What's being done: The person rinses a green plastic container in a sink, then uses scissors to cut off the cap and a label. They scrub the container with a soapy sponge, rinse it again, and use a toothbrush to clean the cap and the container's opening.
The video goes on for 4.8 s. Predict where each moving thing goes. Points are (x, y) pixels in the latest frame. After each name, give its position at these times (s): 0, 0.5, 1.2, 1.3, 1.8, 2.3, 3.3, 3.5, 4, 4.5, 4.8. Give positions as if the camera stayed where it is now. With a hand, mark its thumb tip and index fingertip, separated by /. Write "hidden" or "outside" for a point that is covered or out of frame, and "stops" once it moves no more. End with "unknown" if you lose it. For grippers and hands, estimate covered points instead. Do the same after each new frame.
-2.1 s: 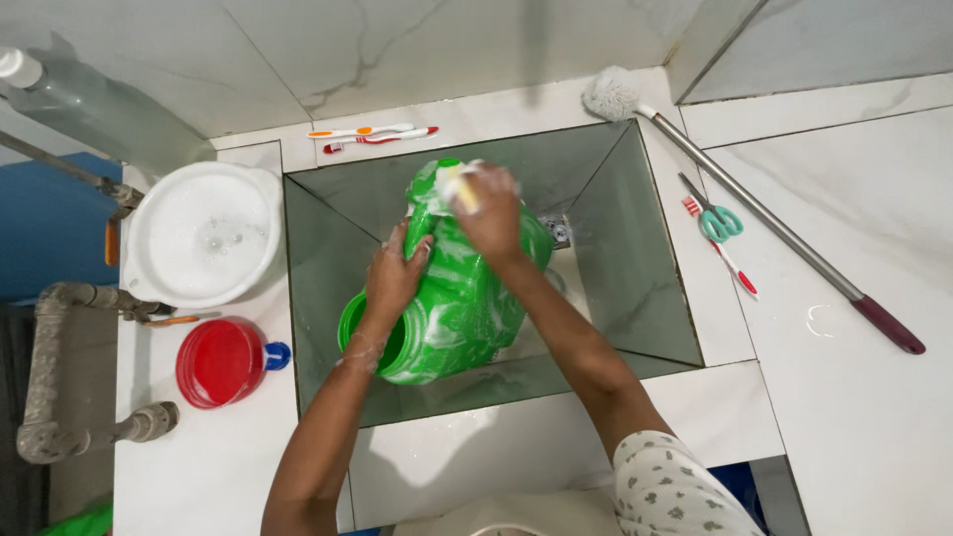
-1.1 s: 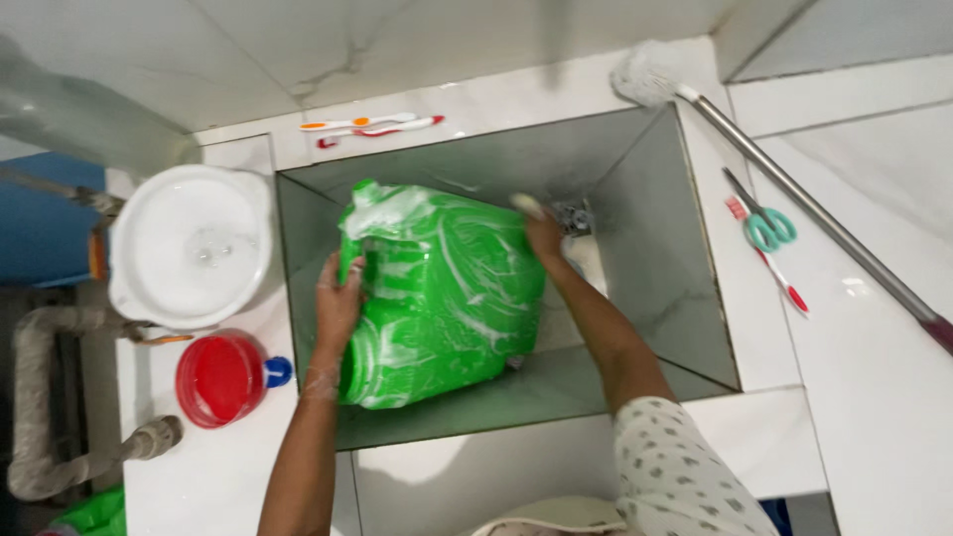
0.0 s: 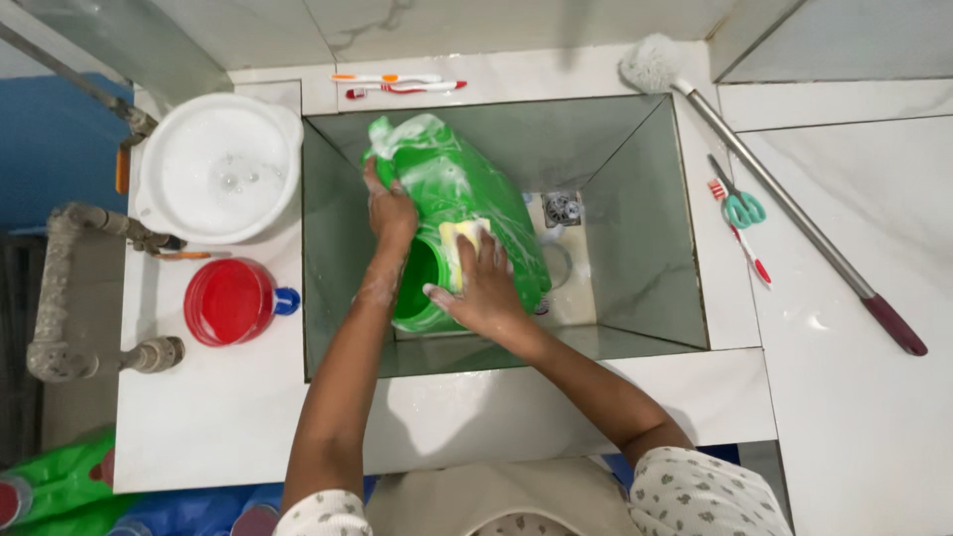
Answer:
green plastic jug: (459, 223) (459, 249) (437, 249) (434, 251) (429, 243) (432, 233) (443, 240) (439, 226) (463, 207) (460, 244) (474, 250)
yellow sponge: (463, 247) (495, 149) (514, 175) (517, 210) (484, 276) (513, 271) (523, 213) (548, 266) (483, 226) (502, 185) (544, 159)
left hand: (397, 179)/(366, 154) (419, 248)/(386, 222) (366, 226)/(350, 245) (358, 225)/(343, 251) (350, 227)/(351, 261) (351, 215)/(357, 244) (375, 187)/(366, 180) (382, 176)/(370, 169) (448, 198)/(412, 185) (416, 249)/(396, 221) (425, 262)/(409, 229)
right hand: (430, 293)/(459, 233) (505, 165)/(506, 141) (501, 185)/(519, 167) (492, 210)/(512, 189) (460, 293)/(471, 263) (499, 282)/(505, 258) (527, 234)/(529, 209) (531, 254)/(534, 231) (516, 236)/(493, 216) (486, 205)/(483, 181) (544, 152)/(534, 141)

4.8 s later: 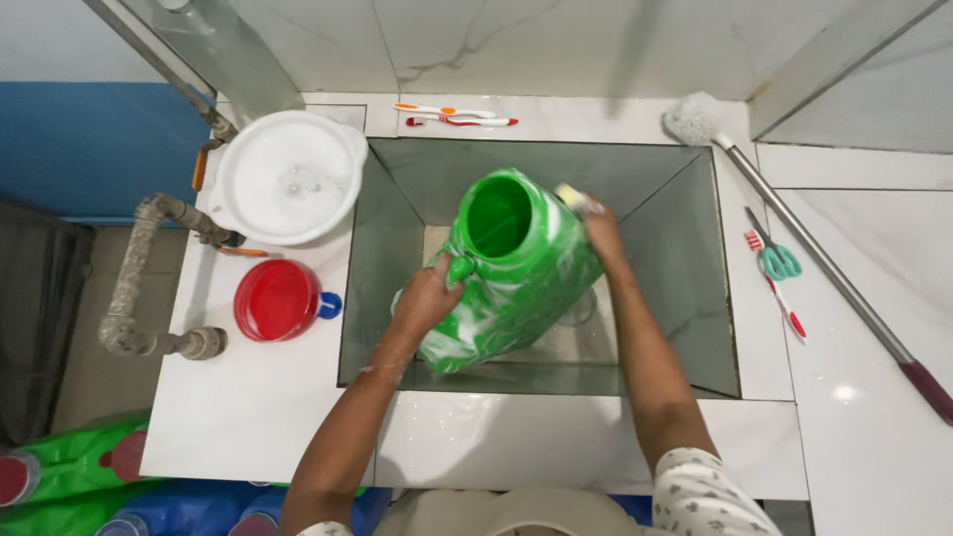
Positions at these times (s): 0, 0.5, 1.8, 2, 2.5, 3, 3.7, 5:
green plastic jug: (506, 275) (493, 250) (509, 256) (517, 253) (498, 252) (505, 262) (537, 239) (499, 255)
yellow sponge: (575, 199) (296, 167) (330, 175) stops
orange valve lever: (200, 168) (200, 168) (185, 141) (188, 151) stops
left hand: (459, 282)/(448, 250) (459, 271)/(444, 252) (276, 124)/(258, 128) (473, 224)/(456, 203) (467, 226)/(448, 227) (487, 243)/(465, 233) (538, 192)/(541, 161) (465, 232)/(439, 227)
right hand: (577, 193)/(568, 182) (319, 187)/(308, 157) (541, 224)/(551, 228) (537, 217)/(546, 218) (511, 113)/(504, 122) (500, 105)/(492, 108) (498, 102)/(482, 115) (488, 111)/(486, 121)

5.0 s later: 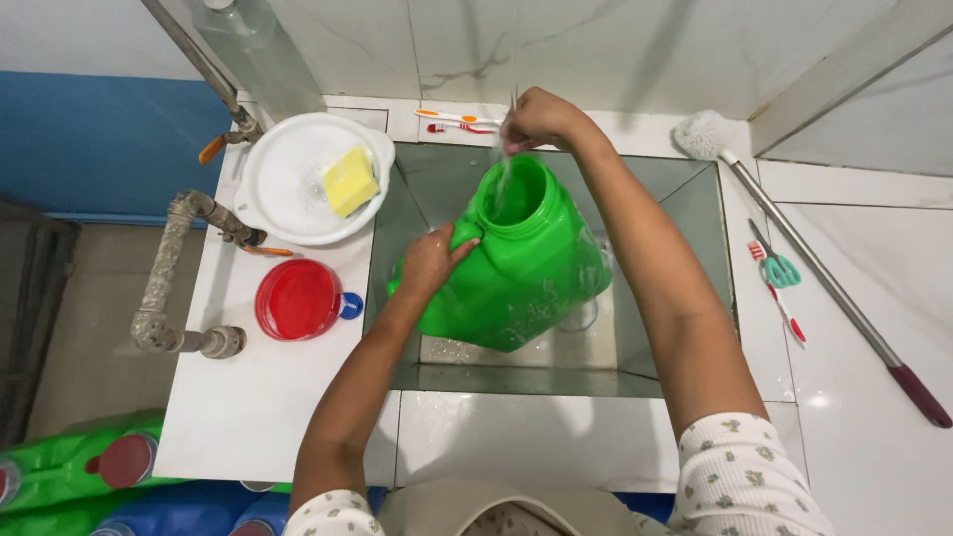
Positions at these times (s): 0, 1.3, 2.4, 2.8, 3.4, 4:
green plastic jug: (509, 265) (527, 248) (530, 280) (429, 277) (465, 300) (367, 255)
red and white toothbrush: (777, 295) (777, 295) (805, 307) (751, 291) (833, 342) (897, 379)
teal-handled scissors: (776, 262) (776, 262) (776, 262) (776, 262) (776, 262) (702, 258)
left hand: (477, 242)/(450, 236) (517, 205)/(508, 175) (484, 271)/(475, 253) (307, 275)/(295, 257) (340, 277)/(328, 263) (229, 221)/(216, 220)
right hand: (506, 126)/(504, 135) (497, 125)/(492, 140) (774, 315)/(785, 315) (689, 296)/(680, 276) (784, 328)/(786, 323) (711, 282)/(709, 258)

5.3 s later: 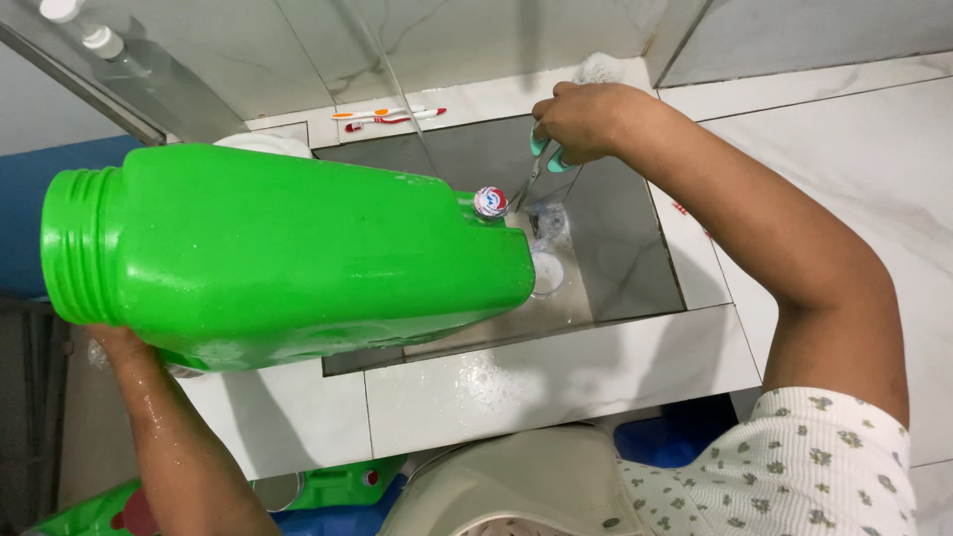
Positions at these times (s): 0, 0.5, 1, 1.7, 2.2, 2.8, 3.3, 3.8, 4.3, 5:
green plastic jug: (290, 256) (305, 254) (337, 240) (331, 256) (322, 255) (323, 290) (338, 279) (350, 268) (384, 272) (317, 283)
teal-handled scissors: (539, 161) (530, 173) (566, 213) (570, 225) (550, 226) (565, 223) (557, 226) (522, 192) (525, 177) (720, 162)
left hand: (119, 259)/(101, 236) (129, 251)/(130, 246) (165, 237)/(165, 247) (163, 249)/(165, 264) (157, 246)/(155, 276) (151, 272)/(157, 296) (165, 269)/(160, 296) (194, 274)/(183, 311) (250, 277)/(219, 300) (163, 283)/(156, 304)
right hand: (565, 164)/(543, 147) (553, 159)/(537, 152) (577, 232)/(584, 214) (579, 249)/(590, 226) (557, 247)/(570, 231) (573, 243)/(580, 220) (568, 237)/(569, 221) (519, 208)/(526, 192) (521, 194)/(524, 194) (708, 201)/(725, 176)

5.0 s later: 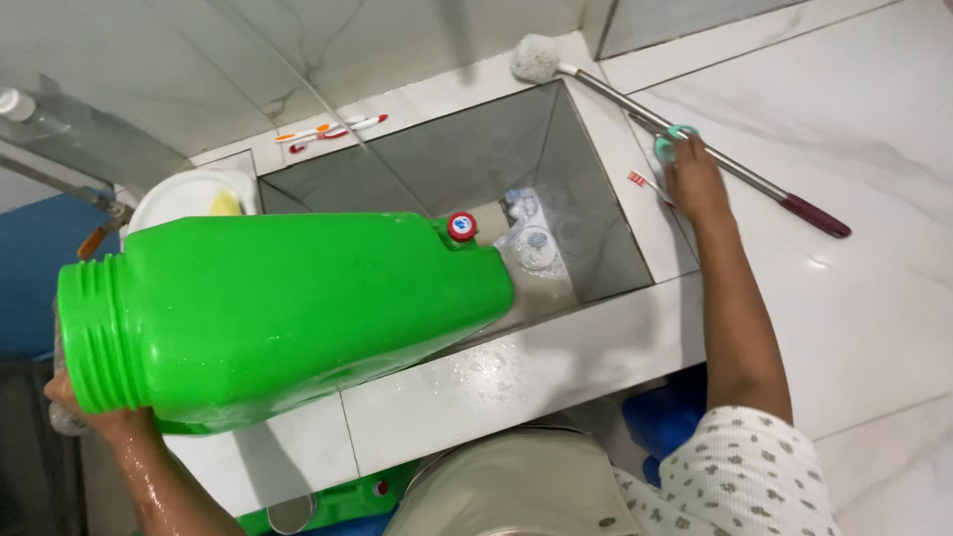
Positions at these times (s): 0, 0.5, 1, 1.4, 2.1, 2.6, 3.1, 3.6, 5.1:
green plastic jug: (290, 316) (293, 316) (282, 332) (304, 311) (248, 301) (304, 319) (260, 319) (261, 326) (281, 309)
red and white toothbrush: (660, 195) (547, 208) (538, 221) (501, 241) (479, 213) (490, 207) (459, 203) (433, 202) (508, 229)
left hand: (130, 343)/(128, 363) (131, 343)/(117, 376) (108, 359)/(117, 376) (114, 338)/(118, 359) (68, 361)/(29, 346) (135, 348)/(119, 374) (124, 362)/(124, 382) (120, 367)/(122, 390) (114, 359)/(117, 379)
right hand: (668, 175)/(681, 148) (573, 231)/(560, 215) (561, 243)/(536, 220) (537, 250)/(512, 230) (499, 245)/(486, 224) (526, 213)/(490, 205) (487, 206)/(463, 198) (457, 196)/(436, 197) (523, 246)/(511, 227)

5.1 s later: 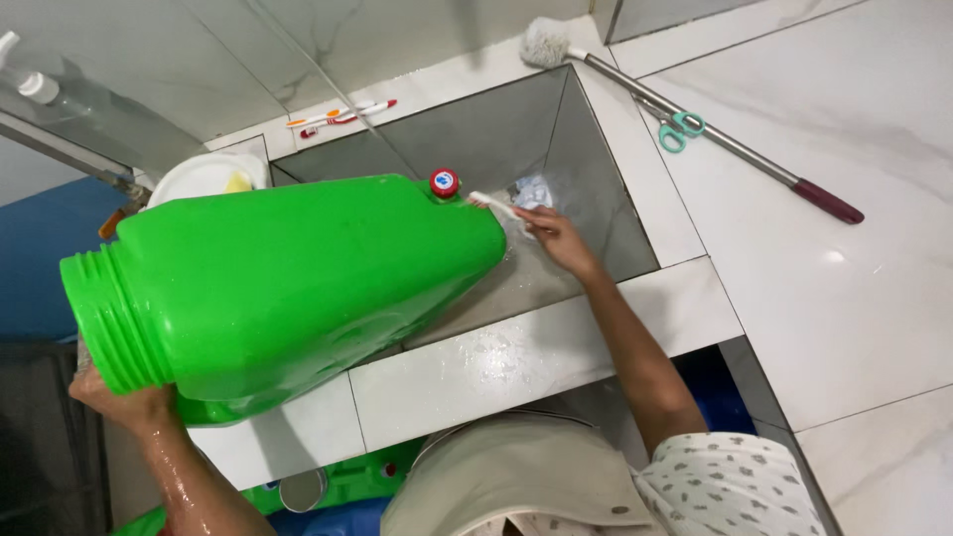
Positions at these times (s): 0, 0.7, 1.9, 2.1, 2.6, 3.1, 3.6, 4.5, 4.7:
green plastic jug: (290, 290) (247, 266) (433, 246) (423, 246) (416, 245) (456, 189) (473, 183) (426, 206) (430, 207)
red and white toothbrush: (511, 213) (509, 178) (700, 172) stops
left hand: (132, 335)/(136, 354) (105, 340)/(119, 357) (382, 262)/(376, 258) (392, 255)/(387, 258) (380, 249)/(376, 251) (420, 148)/(404, 133) (453, 141)/(433, 117) (385, 190)/(374, 203) (396, 188)/(374, 180)
right hand: (527, 230)/(514, 211) (516, 192)/(502, 177) (409, 109)/(400, 100) (383, 120)/(383, 121) (389, 123)/(391, 133) (373, 94)/(373, 105) stops

